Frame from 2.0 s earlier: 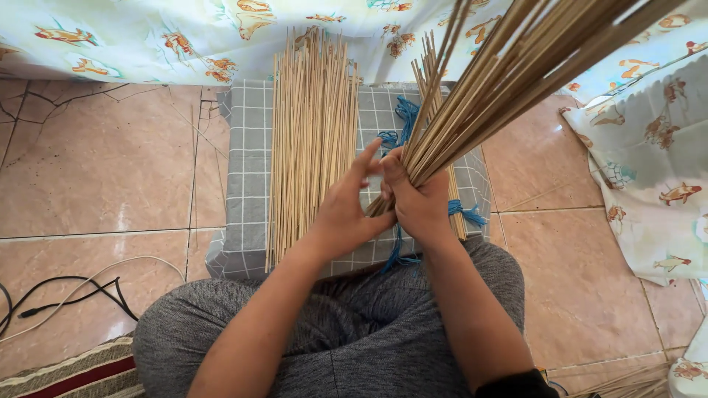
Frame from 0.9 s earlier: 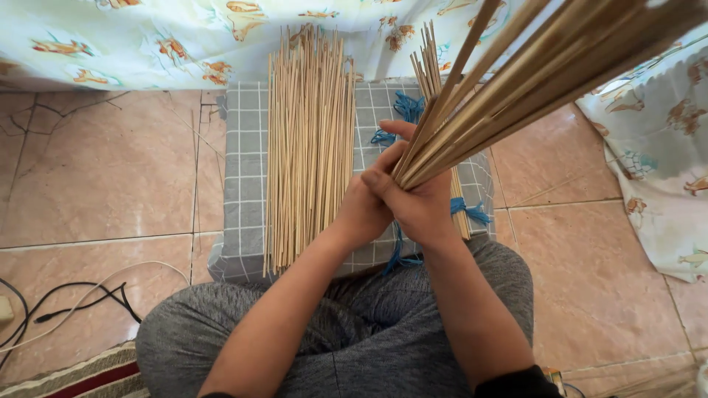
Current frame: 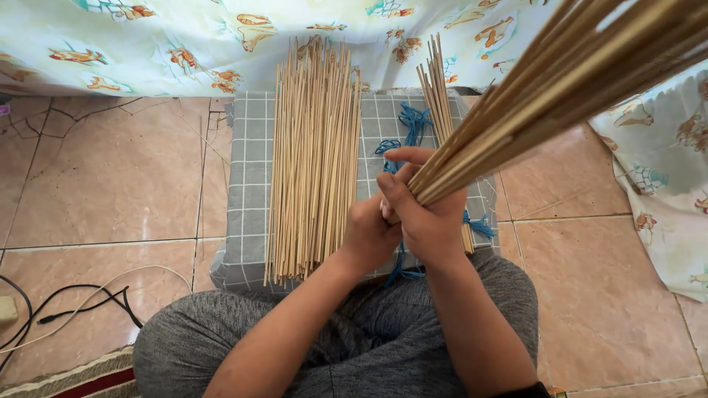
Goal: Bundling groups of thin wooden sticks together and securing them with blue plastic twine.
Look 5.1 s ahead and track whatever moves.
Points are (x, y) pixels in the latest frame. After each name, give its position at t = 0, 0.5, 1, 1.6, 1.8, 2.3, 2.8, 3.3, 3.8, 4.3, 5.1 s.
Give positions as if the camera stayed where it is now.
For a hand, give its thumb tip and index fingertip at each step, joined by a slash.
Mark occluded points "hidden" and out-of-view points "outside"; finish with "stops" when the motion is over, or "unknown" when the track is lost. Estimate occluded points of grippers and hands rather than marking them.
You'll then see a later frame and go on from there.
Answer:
large bundle of thin wooden sticks: (531, 105) (511, 104) (512, 108) (502, 120) (504, 121) (509, 120) (532, 114) (533, 108) (524, 112) (529, 115) (530, 120)
small bunch of thin wooden sticks: hidden hidden hidden hidden (310, 151) (343, 126) (391, 107) (390, 111) (405, 104) (314, 95) (307, 106)
left hand: (406, 209)/(392, 220) (406, 212)/(398, 205) (328, 192)/(318, 179) (313, 187)/(312, 193) (310, 182)/(308, 183) (323, 178)/(326, 170) (374, 184)/(379, 182) (374, 186)/(382, 183) (379, 186)/(392, 184) (339, 161)/(352, 164) (340, 174)/(352, 168)
right hand: (382, 176)/(389, 153) (368, 185)/(373, 165) (375, 178)/(377, 171) (376, 180)/(376, 174) (377, 178)/(379, 171) (385, 174)/(386, 167) (392, 173)/(391, 158) (386, 179)/(385, 166) (389, 179)/(385, 165) (401, 173)/(385, 167) (403, 173)/(388, 167)

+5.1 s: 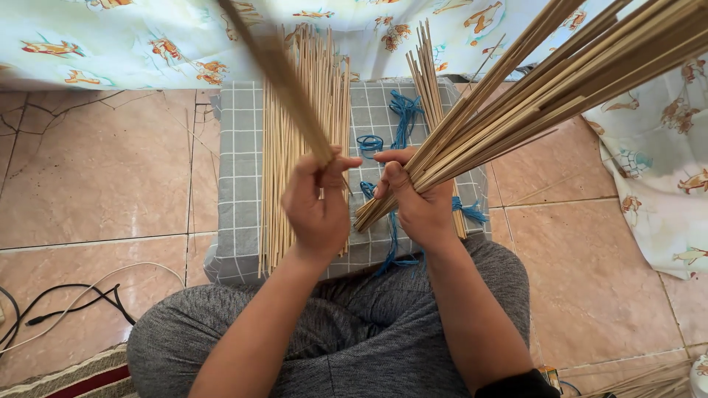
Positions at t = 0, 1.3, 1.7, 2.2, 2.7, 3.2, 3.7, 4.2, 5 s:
large bundle of thin wooden sticks: (520, 105) (507, 107) (513, 108) (493, 108) (495, 116) (285, 81) (366, 94) (391, 90) (130, 74)
small bunch of thin wooden sticks: (290, 94) (440, 100) hidden hidden hidden hidden hidden hidden hidden
length of blue plastic twine: (368, 190) (368, 190) (368, 190) (368, 190) (368, 190) (368, 190) (372, 185) (358, 173) (378, 200)
left hand: (327, 165)/(340, 158) (378, 190)/(390, 181) (400, 222)/(391, 187) (389, 210)/(375, 228) (388, 204)/(381, 215) (340, 164)/(346, 158) (367, 187)/(365, 178) (346, 184)/(334, 191) (232, 152)/(231, 144)
right hand: (392, 163)/(377, 157) (380, 177)/(366, 156) (380, 159)/(378, 158) (358, 182)/(365, 162) (360, 185)/(364, 176) (442, 145)/(444, 127) (374, 180)/(367, 174) (404, 164)/(395, 157) (590, 242)/(581, 226)

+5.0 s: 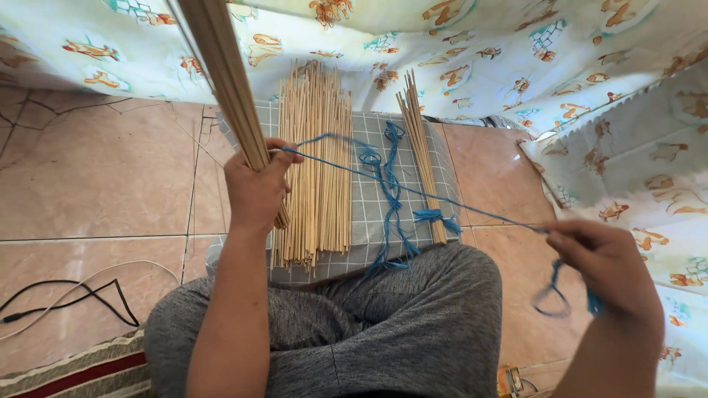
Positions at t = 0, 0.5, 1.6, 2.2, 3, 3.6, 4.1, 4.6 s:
large bundle of thin wooden sticks: (227, 83) (306, 96) (284, 118) (340, 126) (278, 199) (259, 238) (345, 272) (290, 248)
length of blue plastic twine: (415, 192) (377, 214) (400, 238) (424, 248) (410, 211) (439, 211) (443, 220) (455, 213)
left hand: (290, 153)/(291, 146) (323, 188)/(325, 193) (336, 166)/(351, 181) (394, 191)/(410, 198) (376, 273)/(390, 205) (401, 273)/(388, 232) (456, 313)/(442, 256) (415, 267)/(398, 256)
right hand: (554, 243)/(547, 232) (580, 307)/(571, 310) (385, 222)/(367, 224) (371, 263)/(355, 251) (390, 237)/(404, 242) (486, 231)/(430, 186) (540, 252)/(429, 210) (492, 208)/(467, 171)

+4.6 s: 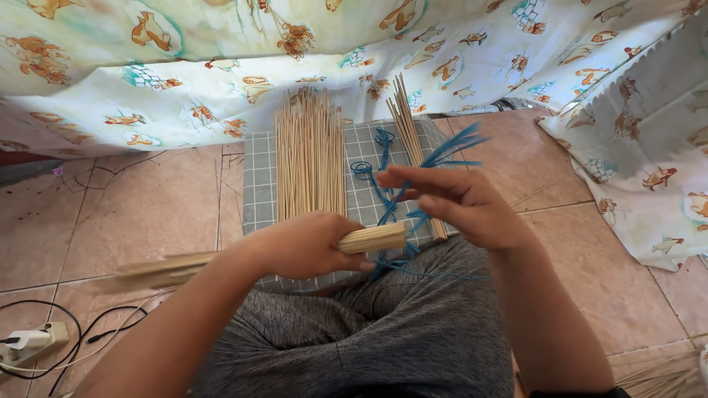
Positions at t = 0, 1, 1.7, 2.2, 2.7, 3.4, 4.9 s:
large bundle of thin wooden sticks: (243, 261) (235, 251) (200, 262) (205, 259) (189, 234) (191, 240) (185, 266)
length of blue plastic twine: (396, 210) (344, 182) (372, 244) (347, 210) (343, 221) (353, 235) (358, 223)
left hand: (363, 266)/(355, 257) (363, 236)/(341, 228) (351, 257)/(343, 250) (341, 238)/(321, 231) (316, 227)/(320, 225) (322, 236)/(313, 240) (322, 226)/(313, 243)
right hand: (422, 201)/(395, 169) (383, 225)/(401, 168) (372, 175)/(370, 171) (360, 267)/(362, 260) (392, 237)/(380, 234) (398, 250)/(396, 246) (364, 257)/(360, 259)

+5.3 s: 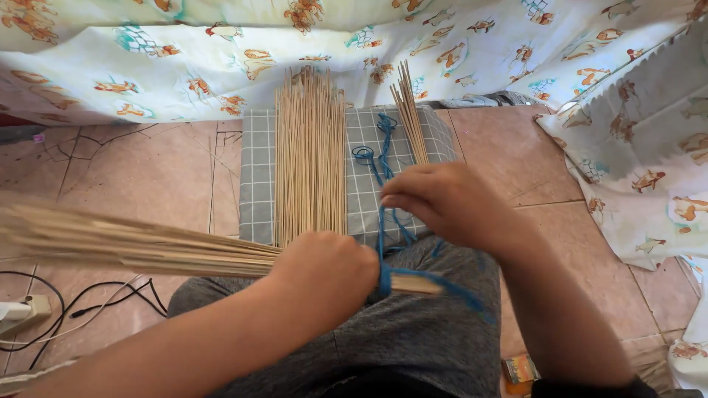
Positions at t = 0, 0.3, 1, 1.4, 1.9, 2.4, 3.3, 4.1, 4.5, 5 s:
large bundle of thin wooden sticks: (210, 255) (184, 228) (204, 263) (298, 311) (340, 281) (341, 275) (336, 273) (339, 269) (333, 266) (336, 273)
length of blue plastic twine: (384, 276) (340, 194) (350, 208) (375, 225) (375, 186) (360, 191) (359, 211) (364, 205) (355, 197) (362, 197)
left hand: (354, 274)/(341, 276) (307, 201)/(301, 205) (336, 217)/(346, 181) (392, 246)/(374, 215) (379, 186)/(386, 188) (353, 179)/(355, 173) (352, 179)/(370, 150) (346, 188)/(343, 189) (342, 181)/(351, 190) (357, 207)/(361, 199)
right hand: (388, 204)/(384, 196) (370, 281)/(370, 269) (361, 243)/(361, 247) (386, 230)/(391, 252) (382, 198)/(385, 212) (384, 184)/(368, 184) (360, 209)/(350, 188) (360, 197)/(358, 186) (350, 198)/(348, 192) (361, 185)/(359, 186)

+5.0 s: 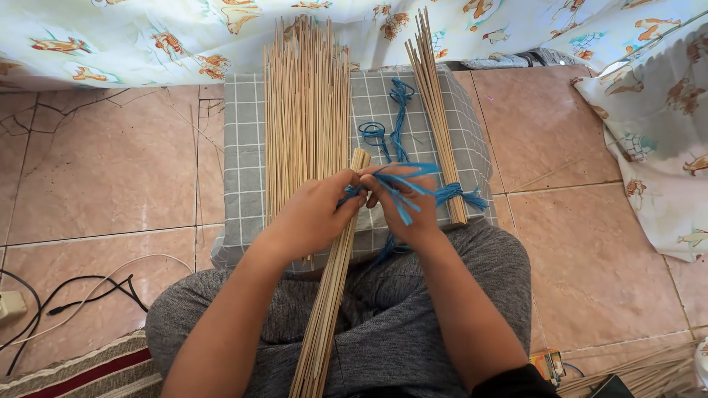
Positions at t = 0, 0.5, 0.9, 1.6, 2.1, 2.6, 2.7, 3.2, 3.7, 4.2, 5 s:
length of blue plastic twine: (363, 188) (368, 179) (368, 177) (367, 169) (351, 173) (352, 185) (351, 185) (351, 181) (361, 186) (351, 186) (350, 187)
left hand: (357, 201)/(361, 189) (352, 181)/(358, 181) (354, 175)/(360, 175) (351, 173)/(360, 170) (338, 176)/(343, 172) (340, 190)/(351, 194) (340, 185)/(351, 189) (342, 181)/(353, 181) (351, 182)/(352, 183) (333, 172)/(338, 176) (330, 175)/(337, 183)
right hand: (361, 174)/(358, 175) (361, 171)/(362, 167) (365, 168)/(364, 168) (363, 158)/(360, 159) (354, 185)/(387, 125) (362, 184)/(360, 167) (361, 182)/(353, 176) (356, 182)/(351, 178) (370, 192)/(368, 209) (387, 190)/(393, 224) (367, 207)/(340, 202)

